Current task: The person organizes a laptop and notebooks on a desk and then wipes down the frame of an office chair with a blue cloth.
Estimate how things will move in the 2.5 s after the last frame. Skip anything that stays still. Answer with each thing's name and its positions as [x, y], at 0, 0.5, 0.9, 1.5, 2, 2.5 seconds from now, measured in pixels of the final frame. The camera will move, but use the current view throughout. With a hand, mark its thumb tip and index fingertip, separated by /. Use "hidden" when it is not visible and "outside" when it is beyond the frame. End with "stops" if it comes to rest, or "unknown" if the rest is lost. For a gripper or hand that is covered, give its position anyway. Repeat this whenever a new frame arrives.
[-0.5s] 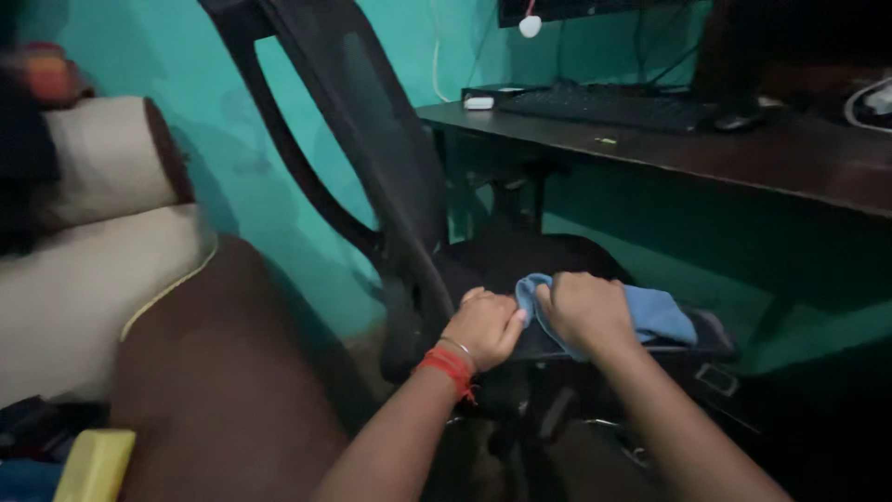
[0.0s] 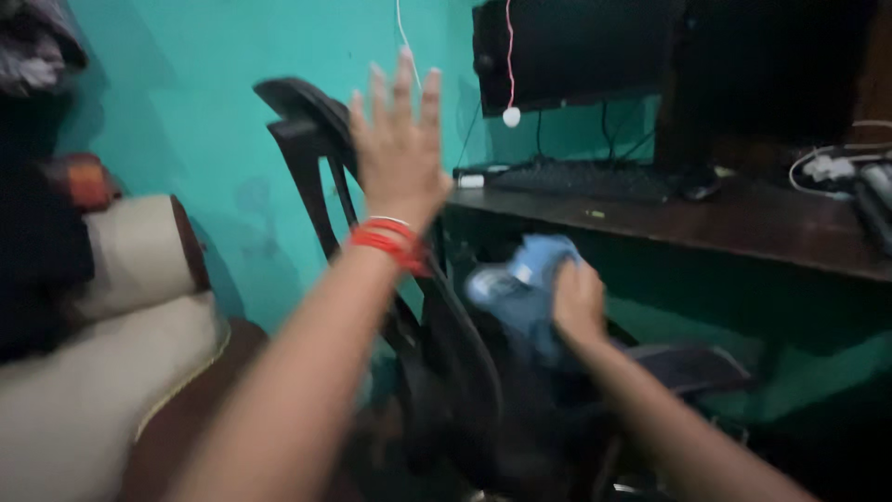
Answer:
blue cloth: [527, 290] [478, 457] [519, 341] [390, 354] [492, 352] [559, 405]
black mesh office chair: [449, 335] [449, 335] [449, 335] [409, 292] [401, 330] [417, 330]
left hand: [450, 166]/[450, 111] [543, 350]/[512, 326] [483, 279]/[482, 254] [323, 205]/[289, 180] [340, 208]/[306, 186] [524, 354]/[519, 371]
right hand: [561, 260]/[553, 280] [473, 386]/[479, 346] [549, 290]/[539, 310] [363, 292]/[369, 262] [540, 300]/[537, 274] [542, 374]/[575, 357]

